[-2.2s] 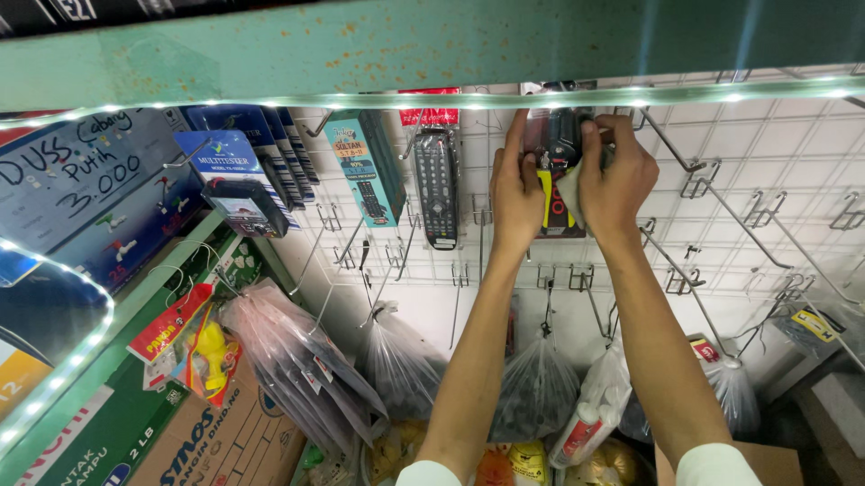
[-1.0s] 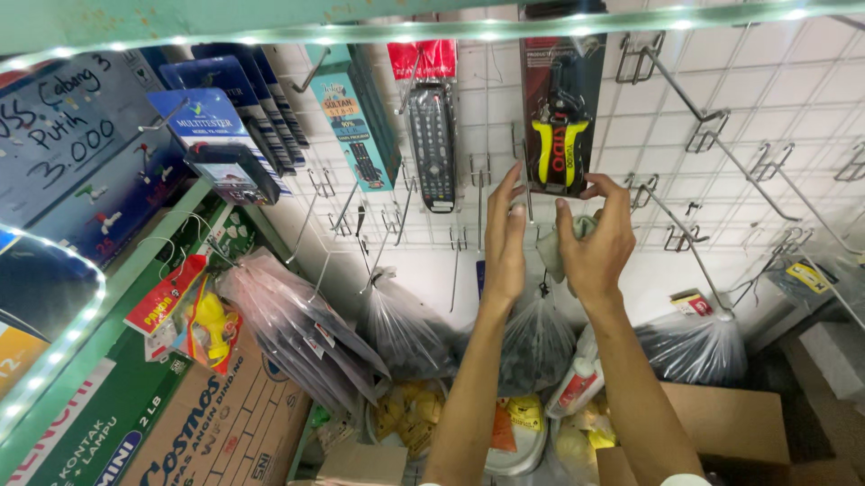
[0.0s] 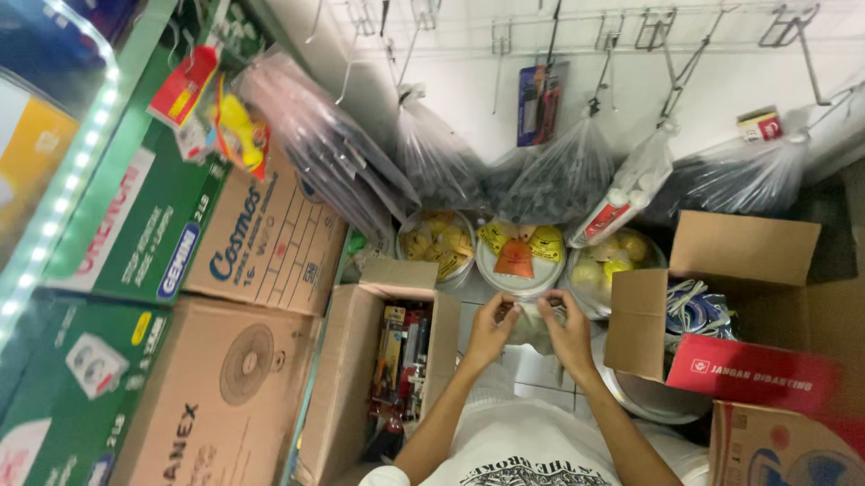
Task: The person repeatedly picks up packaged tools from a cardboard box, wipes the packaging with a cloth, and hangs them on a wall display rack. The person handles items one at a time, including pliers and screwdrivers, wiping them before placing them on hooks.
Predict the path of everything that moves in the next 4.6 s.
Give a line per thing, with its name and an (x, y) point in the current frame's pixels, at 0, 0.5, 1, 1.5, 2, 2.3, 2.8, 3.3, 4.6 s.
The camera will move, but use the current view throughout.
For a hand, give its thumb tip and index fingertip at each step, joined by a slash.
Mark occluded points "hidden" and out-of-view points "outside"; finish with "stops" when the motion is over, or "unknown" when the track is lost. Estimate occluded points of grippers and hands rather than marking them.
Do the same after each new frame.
pale green wiping cloth: (532, 324) (511, 405) outside outside (436, 429) (407, 395) (390, 365) (394, 364) (411, 457)
left hand: (519, 309)/(517, 307) (481, 401)/(477, 393) outside outside outside/(351, 478) (365, 420)/(371, 411) (417, 408)/(408, 393) (413, 402)/(407, 393) (345, 441)/(351, 446)
right hand: (541, 304)/(543, 299) (513, 408)/(511, 394) outside outside (434, 414)/(436, 405) (406, 386)/(411, 383) (386, 360)/(393, 358) (390, 357)/(398, 356) (400, 462)/(402, 445)

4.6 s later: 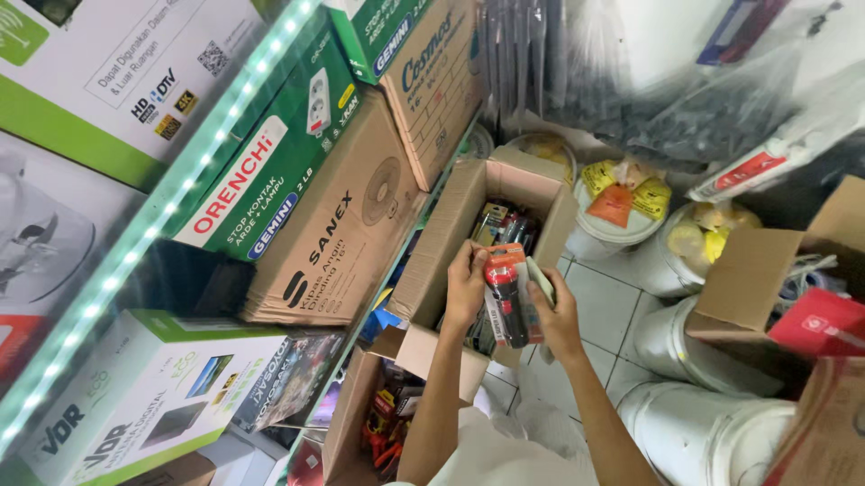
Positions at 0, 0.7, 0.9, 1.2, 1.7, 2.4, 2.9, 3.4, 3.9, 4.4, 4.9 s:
pale green wiping cloth: (541, 283) (660, 305) (673, 315) (707, 340) (690, 301) (703, 270) (779, 292) (673, 334) (782, 331) (791, 360) (733, 369)
red and black flashlight in orange blister pack: (508, 294) (623, 297) (632, 302) (640, 290) (629, 289) (634, 284) (668, 305) (640, 273) (704, 295) (684, 276) (668, 270)
left hand: (484, 250)/(486, 258) (631, 306)/(599, 281) (642, 296)/(628, 285) (619, 285)/(644, 284) (613, 286)/(633, 290) (615, 274)/(637, 276) (661, 291)/(679, 285) (618, 267)/(627, 258) (689, 281)/(712, 285) (670, 282)/(679, 269) (650, 276)/(666, 266)
right hand: (531, 282)/(531, 274) (647, 297)/(647, 292) (672, 311)/(667, 306) (746, 325)/(739, 317) (670, 323)/(676, 313) (688, 300)/(695, 282) (805, 281)/(810, 274) (670, 356)/(665, 340) (770, 338)/(785, 331) (804, 360)/(815, 353) (737, 369)/(746, 360)

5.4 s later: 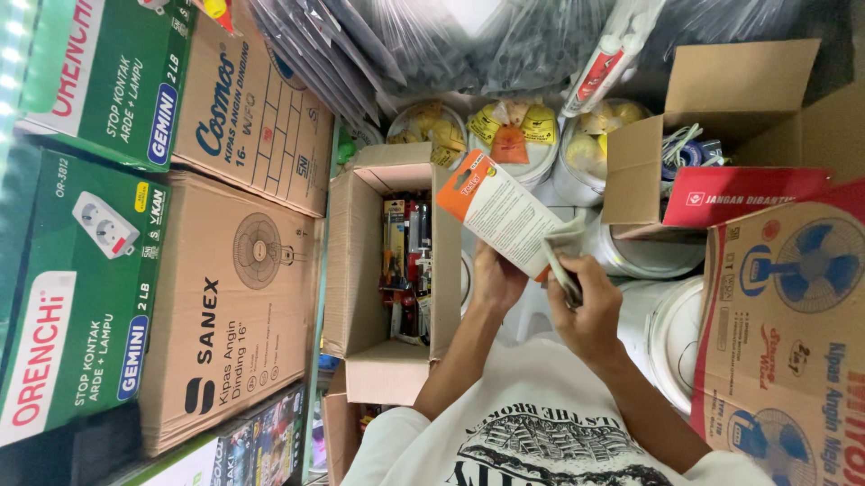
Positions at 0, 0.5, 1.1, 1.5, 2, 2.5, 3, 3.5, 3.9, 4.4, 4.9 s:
pale green wiping cloth: (565, 254) (610, 263) (591, 251) (552, 262) (598, 225) (537, 254) (552, 240) (579, 273) (548, 257) (585, 228) (561, 228)
red and black flashlight in orange blister pack: (503, 216) (508, 216) (547, 233) (529, 236) (549, 256) (509, 225) (498, 216) (491, 226) (498, 224) (504, 232) (532, 247)
left hand: (496, 230)/(509, 214) (452, 227)/(505, 204) (547, 226)/(536, 202) (538, 230)/(505, 182) (514, 236)/(547, 204) (483, 216)/(515, 203) (485, 211)/(480, 184) (473, 201)/(489, 183) (505, 208)/(503, 188) (499, 220)/(504, 186) (538, 229)/(527, 214)
right hand: (553, 274)/(562, 263) (637, 261)/(640, 245) (575, 246)/(580, 233) (530, 279)/(540, 261) (591, 247)/(595, 227) (527, 292)/(514, 267) (534, 276)/(524, 251) (610, 264)/(605, 246) (553, 288)/(527, 284) (594, 255)/(586, 246) (566, 236)/(564, 216)

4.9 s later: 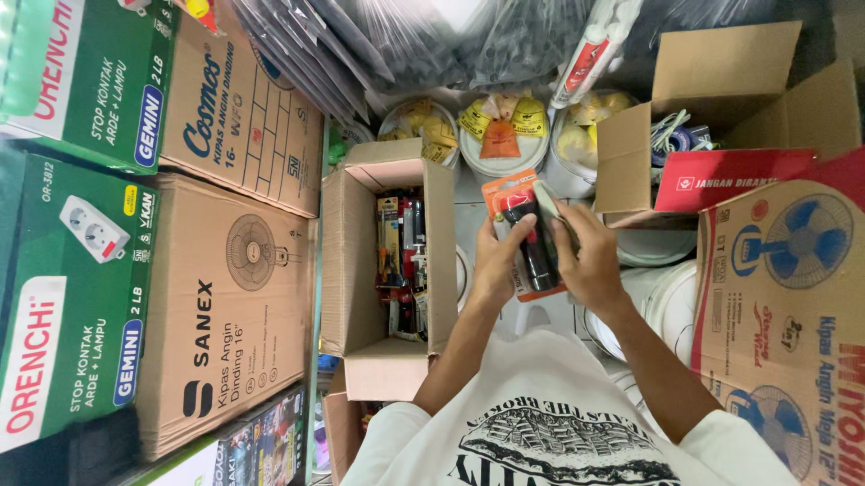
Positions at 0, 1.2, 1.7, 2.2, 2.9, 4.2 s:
pale green wiping cloth: (551, 216) (544, 211) (588, 236) (558, 238) (544, 234) (556, 252)
red and black flashlight in orange blister pack: (524, 236) (508, 258) (514, 262) (508, 254) (515, 238) (503, 243)
left hand: (529, 218)/(518, 204) (524, 247)/(510, 209) (530, 274)/(524, 209) (522, 272)/(512, 208) (533, 263)/(522, 195) (482, 207)/(470, 188)
right hand: (557, 224)/(554, 204) (557, 243)/(540, 208) (603, 209)/(589, 187) (566, 256)/(548, 232) (546, 246)/(533, 221) (574, 231)/(565, 208)

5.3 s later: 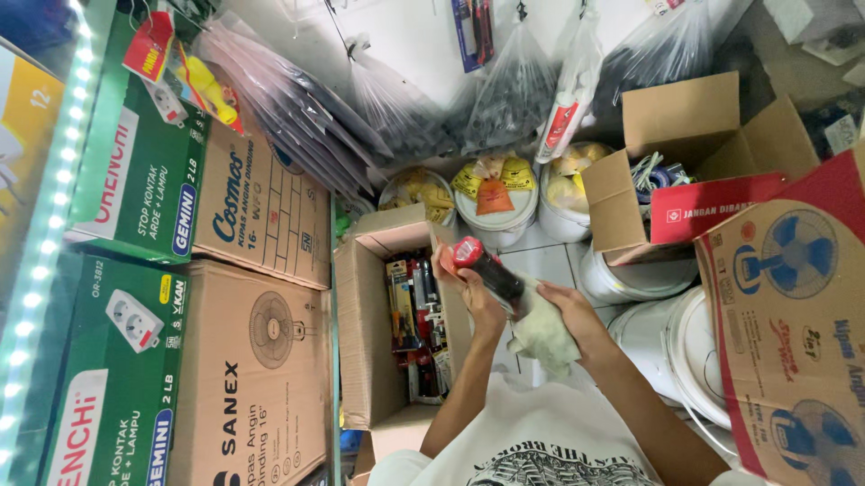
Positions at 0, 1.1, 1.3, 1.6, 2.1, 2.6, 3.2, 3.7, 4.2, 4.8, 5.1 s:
pale green wiping cloth: (543, 332) (556, 291) (562, 291) (577, 272) (595, 185) (625, 137) (634, 13) outside outside outside outside
red and black flashlight in orange blister pack: (489, 274) (520, 289) (533, 285) (549, 263) (569, 183) (600, 128) outside outside outside outside outside
left hand: (460, 270)/(441, 249) (492, 253)/(515, 262) (507, 250)/(527, 252) (528, 216)/(530, 226) (546, 148)/(548, 146) (576, 87)/(572, 89) outside outside outside outside outside
right hand: (540, 287)/(522, 288) (548, 258)/(545, 248) (556, 248)/(556, 253) (570, 225)/(572, 237) (585, 139)/(575, 150) (621, 81)/(606, 92) outside outside outside outside outside

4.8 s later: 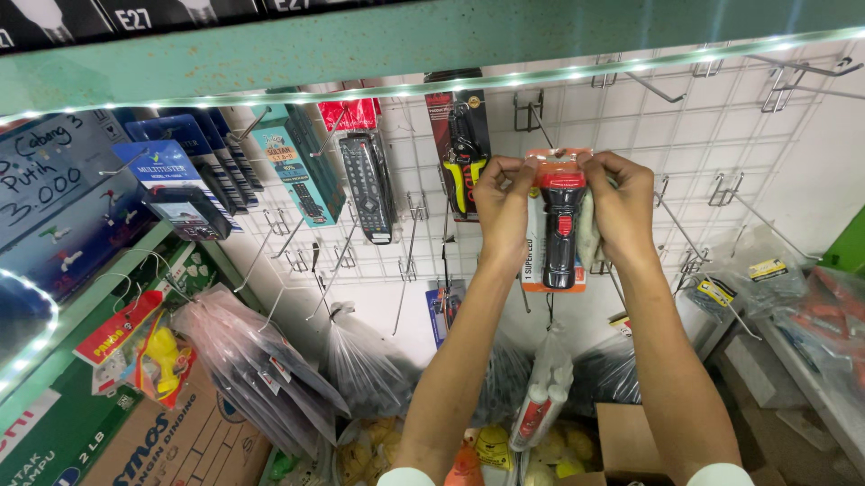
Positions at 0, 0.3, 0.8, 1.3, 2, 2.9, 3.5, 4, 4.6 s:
pale green wiping cloth: (588, 232) (578, 222) (568, 206) (569, 185) (551, 170) (518, 479) outside outside outside
red and black flashlight in orange blister pack: (557, 220) (550, 201) (547, 169) (535, 130) (533, 132) hidden hidden hidden hidden
left hand: (533, 161)/(531, 169) (529, 156)/(526, 164) (527, 143)/(507, 129) (549, 156)/(527, 115) (544, 189)/(516, 132) outside/(501, 456) outside outside outside
right hand: (585, 158)/(573, 166) (577, 155)/(571, 163) (567, 136)/(571, 139) (552, 109)/(559, 119) (559, 134)/(573, 129) (524, 463)/(532, 461) outside outside outside

